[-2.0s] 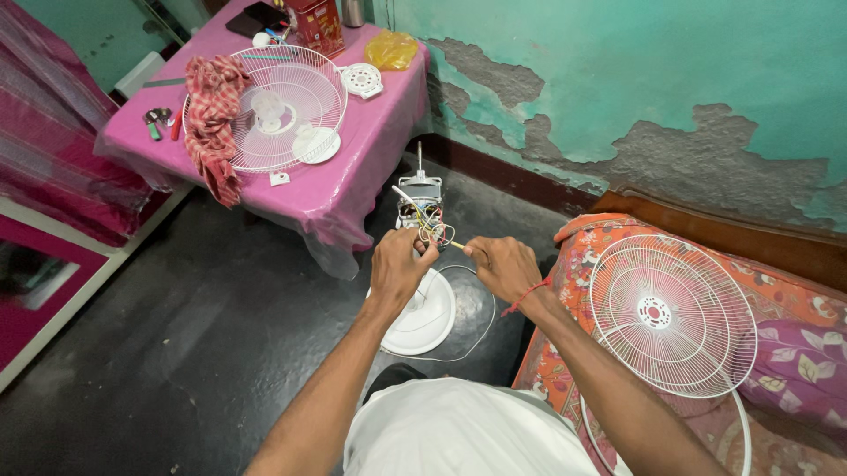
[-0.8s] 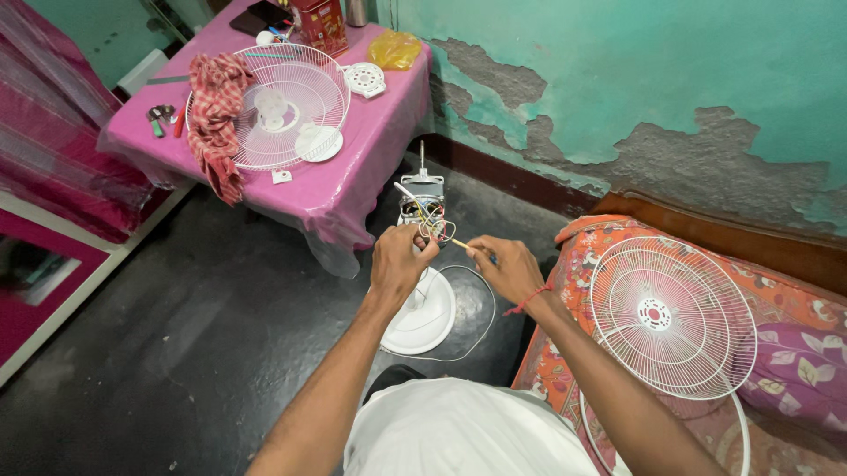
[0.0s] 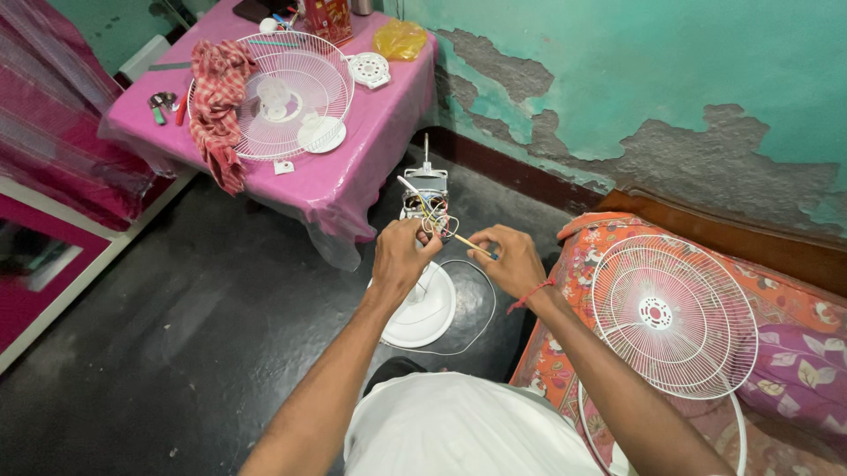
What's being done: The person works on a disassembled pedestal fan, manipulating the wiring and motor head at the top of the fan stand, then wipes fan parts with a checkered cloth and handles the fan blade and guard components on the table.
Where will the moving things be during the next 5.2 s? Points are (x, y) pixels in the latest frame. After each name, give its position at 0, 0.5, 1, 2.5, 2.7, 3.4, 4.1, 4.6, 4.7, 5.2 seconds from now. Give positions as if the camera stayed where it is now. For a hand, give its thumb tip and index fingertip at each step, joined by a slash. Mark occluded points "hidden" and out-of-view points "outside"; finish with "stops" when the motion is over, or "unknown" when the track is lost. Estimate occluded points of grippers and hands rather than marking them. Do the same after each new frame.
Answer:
right hand: (471, 251)/(471, 239) (473, 245)/(471, 242) (479, 246)/(471, 246) (473, 248)/(469, 243) (476, 250)/(468, 244) (474, 246)/(476, 260) (468, 243)/(472, 267) (470, 248)/(462, 256) (469, 257)/(467, 259) (471, 252)/(471, 255)

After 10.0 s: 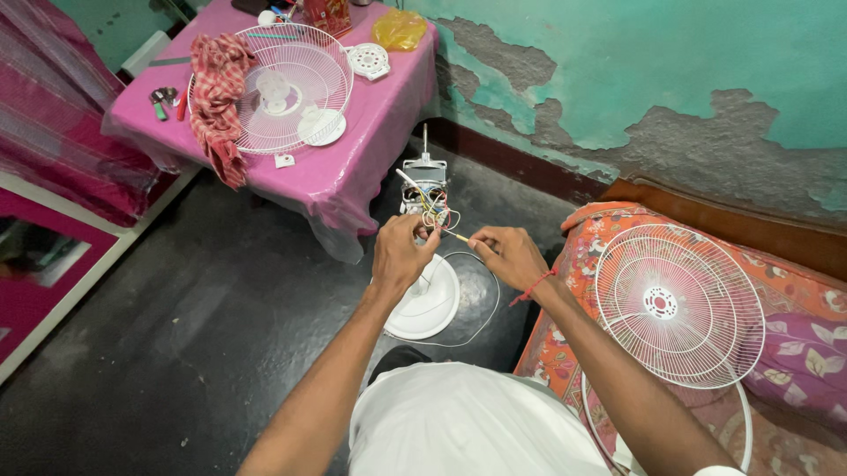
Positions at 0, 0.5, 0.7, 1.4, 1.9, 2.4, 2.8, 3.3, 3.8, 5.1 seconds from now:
yellow and blue screwdriver: (467, 241) (467, 236) (469, 236) (468, 236) (470, 237) (468, 236) (466, 234) (469, 234) (468, 233) (568, 292)
left hand: (437, 233)/(430, 230) (438, 232)/(430, 230) (438, 231)/(431, 229) (439, 232)/(433, 228) (439, 232)/(432, 228) (437, 233)/(430, 228) (438, 233)/(431, 229) (440, 233)/(433, 228) (440, 231)/(431, 229) (414, 236)/(405, 222)
right hand: (474, 243)/(474, 245) (470, 239)/(473, 236) (470, 239)/(474, 234) (471, 240)/(473, 235) (469, 243)/(473, 236) (470, 245)/(473, 235) (474, 240)/(475, 238) (474, 240)/(478, 239) (472, 238)/(475, 234) (619, 270)/(615, 302)

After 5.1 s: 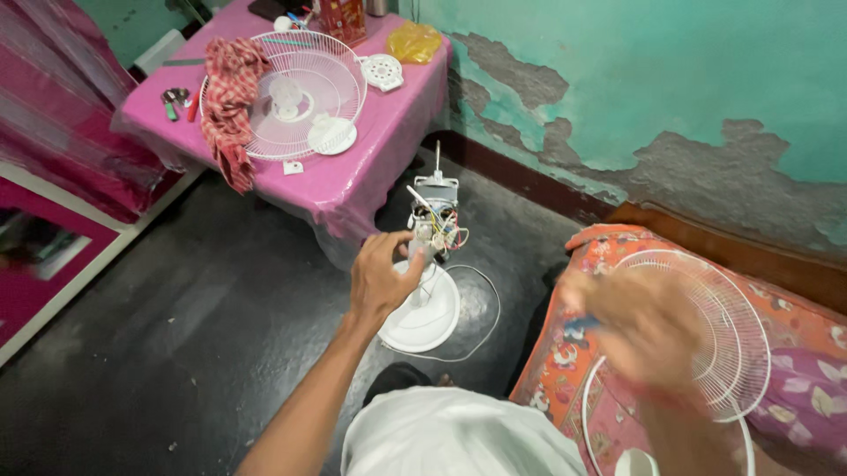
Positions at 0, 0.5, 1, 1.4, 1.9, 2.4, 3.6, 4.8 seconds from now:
yellow and blue screwdriver: (577, 323) (570, 295) (565, 274) (562, 261) (476, 273) (472, 274) (393, 133) (361, 120)
red checkered cloth: (230, 106) (230, 106) (230, 106) (230, 106) (230, 106) (230, 106) (230, 106) (226, 80)
left hand: (420, 253)/(411, 238) (389, 248)/(387, 239) (400, 250)/(396, 240) (442, 275)/(423, 253) (450, 271)/(436, 257) (449, 273)/(434, 256) (211, 204)/(273, 188) (238, 106)/(235, 99)

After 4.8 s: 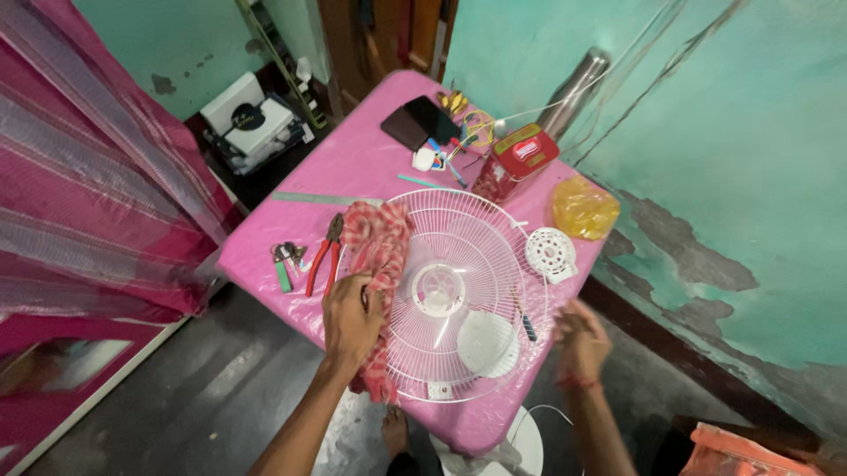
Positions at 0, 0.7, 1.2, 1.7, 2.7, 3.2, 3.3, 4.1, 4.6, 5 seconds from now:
red checkered cloth: (376, 278) outside outside outside outside outside outside outside outside outside
left hand: (375, 290)/(370, 279) outside outside outside outside outside outside outside outside outside
right hand: (575, 311)/(571, 297) outside outside outside outside outside outside outside outside outside

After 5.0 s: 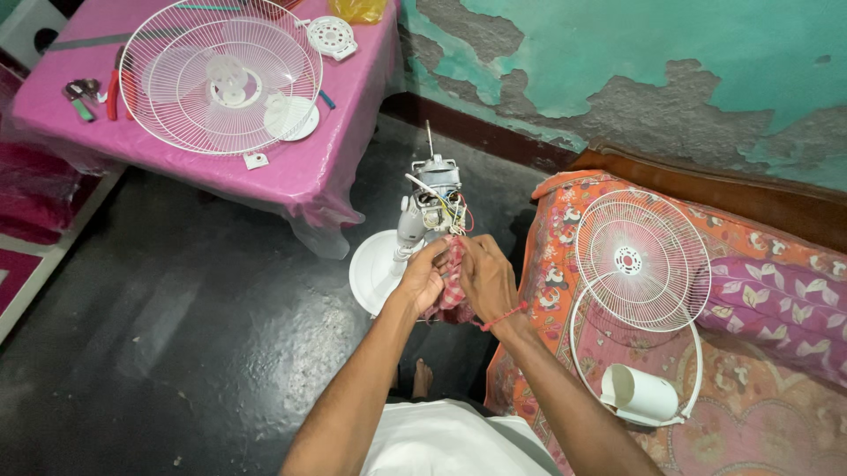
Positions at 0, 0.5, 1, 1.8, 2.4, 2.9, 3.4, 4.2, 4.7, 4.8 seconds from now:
red checkered cloth: (451, 280) (452, 277) (451, 275) (459, 281) (457, 285) (431, 280) (436, 262) stops
left hand: (447, 239)/(451, 237) (447, 237)/(450, 234) (446, 230)/(452, 232) (438, 230)/(447, 233) (437, 234)/(449, 235) (430, 248)/(430, 241) (436, 223)/(436, 218) (435, 229)/(437, 225) stops
right hand: (467, 260)/(459, 236) (473, 255)/(455, 236) (467, 251)/(456, 232) (474, 238)/(471, 227) (465, 255)/(463, 248) (439, 238)/(436, 229) (443, 220)/(448, 213) (443, 223)/(454, 219) (444, 230)/(449, 220) (443, 233)/(450, 224)

